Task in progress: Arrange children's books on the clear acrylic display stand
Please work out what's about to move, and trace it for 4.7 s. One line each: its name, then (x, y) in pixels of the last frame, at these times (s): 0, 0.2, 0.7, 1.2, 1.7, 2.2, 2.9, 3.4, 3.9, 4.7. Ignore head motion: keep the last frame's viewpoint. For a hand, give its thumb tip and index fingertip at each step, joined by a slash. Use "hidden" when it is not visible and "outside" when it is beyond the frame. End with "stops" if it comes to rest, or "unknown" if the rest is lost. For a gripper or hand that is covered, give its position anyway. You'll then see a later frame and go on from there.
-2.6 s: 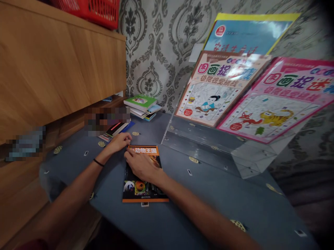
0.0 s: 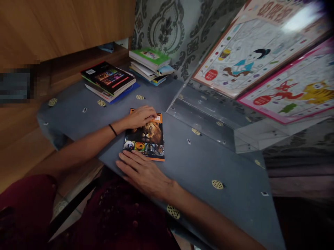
orange lion-cover book: (145, 135) (145, 135) (145, 136) (145, 136) (147, 135) (149, 131) (150, 142) (148, 143) stops
left hand: (153, 118)/(156, 119) (154, 118)/(156, 120) (147, 113)/(151, 112) (138, 105)/(139, 100) (129, 111)/(126, 105) (147, 126)/(146, 120) (132, 150)/(149, 146) (131, 153)/(147, 147) stops
right hand: (126, 175)/(116, 165) (134, 175)/(125, 164) (169, 173)/(159, 162) (170, 174)/(159, 163) (169, 172)/(159, 163) (167, 173)/(157, 165) (186, 169)/(180, 159) (122, 139)/(116, 128) (137, 136)/(138, 121) (154, 199)/(151, 161)

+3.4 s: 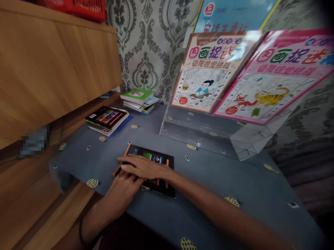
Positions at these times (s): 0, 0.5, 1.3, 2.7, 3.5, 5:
orange lion-cover book: (146, 169) (145, 168) (145, 168) (138, 149) (179, 85) (194, 95)
left hand: (132, 182)/(147, 173) (130, 182)/(147, 174) (130, 182)/(148, 173) (124, 140)/(130, 141) (155, 77)/(162, 77) (176, 92)/(175, 91)
right hand: (120, 170)/(115, 160) (134, 163)/(135, 149) (159, 232)/(149, 187) (150, 164)/(150, 164) (196, 103)/(195, 102) (207, 108)/(207, 108)

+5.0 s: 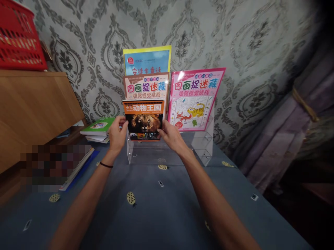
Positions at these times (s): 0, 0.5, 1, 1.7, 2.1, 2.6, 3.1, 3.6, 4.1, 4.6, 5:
orange lion-cover book: (144, 121) (145, 126) (145, 126) (145, 126) (144, 126) (144, 127) (145, 127) (146, 128) (140, 129) stops
red folk-culture book with mask cover: (64, 167) (64, 167) (64, 167) (64, 167) (64, 167) (64, 167) (64, 167) (64, 167) (56, 164) (53, 168) (69, 192)
left hand: (127, 122)/(127, 121) (125, 123)/(123, 115) (126, 120)/(127, 120) (126, 113)/(125, 121) (127, 114)/(127, 117) (126, 114)/(127, 115) (126, 114)/(128, 116) (116, 134)/(118, 134) (83, 167)/(74, 159) (71, 183)/(71, 165) (88, 201)/(95, 184)
right hand: (158, 130)/(158, 129) (159, 130)/(162, 125) (160, 129)/(162, 128) (161, 127)/(160, 131) (161, 127)/(160, 132) (162, 127)/(160, 131) (161, 128)/(160, 132) (161, 128)/(161, 130) (139, 135)/(144, 143) (111, 189)/(115, 192) (111, 178)/(110, 177)

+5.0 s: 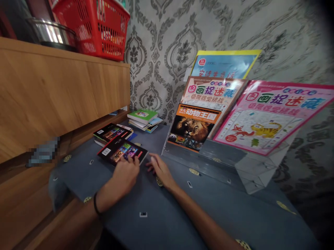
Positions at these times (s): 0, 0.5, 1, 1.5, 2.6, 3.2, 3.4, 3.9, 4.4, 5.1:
red folk-culture book with mask cover: (123, 153) (146, 180) (144, 176) (143, 176) (145, 180) (144, 177) (143, 177) (148, 177) (149, 177) (155, 175)
left hand: (131, 166)/(136, 157) (149, 177)/(151, 171) (130, 163)/(135, 158) (129, 162)/(135, 158) (122, 163)/(130, 157) (124, 165)/(129, 157) (125, 166)/(130, 158) (140, 185)/(145, 177) (146, 198)/(151, 185) (145, 167)/(145, 170)
right hand: (151, 158)/(148, 157) (164, 172)/(167, 163) (139, 178)/(137, 168) (151, 177)/(155, 164) (121, 194)/(111, 188) (147, 175)/(146, 163) (149, 189)/(148, 171) (156, 228)/(149, 196) (164, 177)/(158, 164) (171, 179)/(166, 168)

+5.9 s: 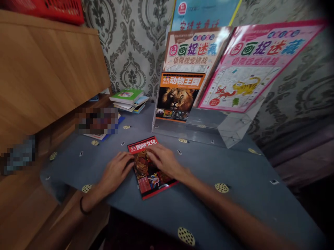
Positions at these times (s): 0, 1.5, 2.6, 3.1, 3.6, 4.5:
red folk-culture book with mask cover: (150, 167) (153, 163) (152, 168) (154, 165) (153, 157) (193, 76)
left hand: (133, 161)/(135, 159) (137, 158)/(138, 154) (134, 153)/(134, 146) (139, 152)/(142, 148) (139, 141)/(141, 137) (171, 68)/(173, 62)
right hand: (147, 153)/(143, 150) (143, 226)/(136, 191) (139, 155)/(141, 144) (149, 144)/(152, 135) (162, 134)/(155, 136) (222, 74)/(211, 71)

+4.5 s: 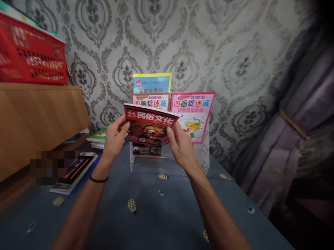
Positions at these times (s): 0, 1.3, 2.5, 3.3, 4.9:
red folk-culture book with mask cover: (149, 126) (147, 137) (148, 138) (149, 139) (145, 140)
left hand: (132, 122)/(135, 117) (133, 133)/(133, 128) (132, 132)/(134, 132) (129, 132)/(133, 131) unknown
right hand: (166, 127)/(161, 123) (161, 136)/(160, 139) (163, 140)/(162, 139) (162, 141)/(162, 143) (141, 150)/(140, 152)

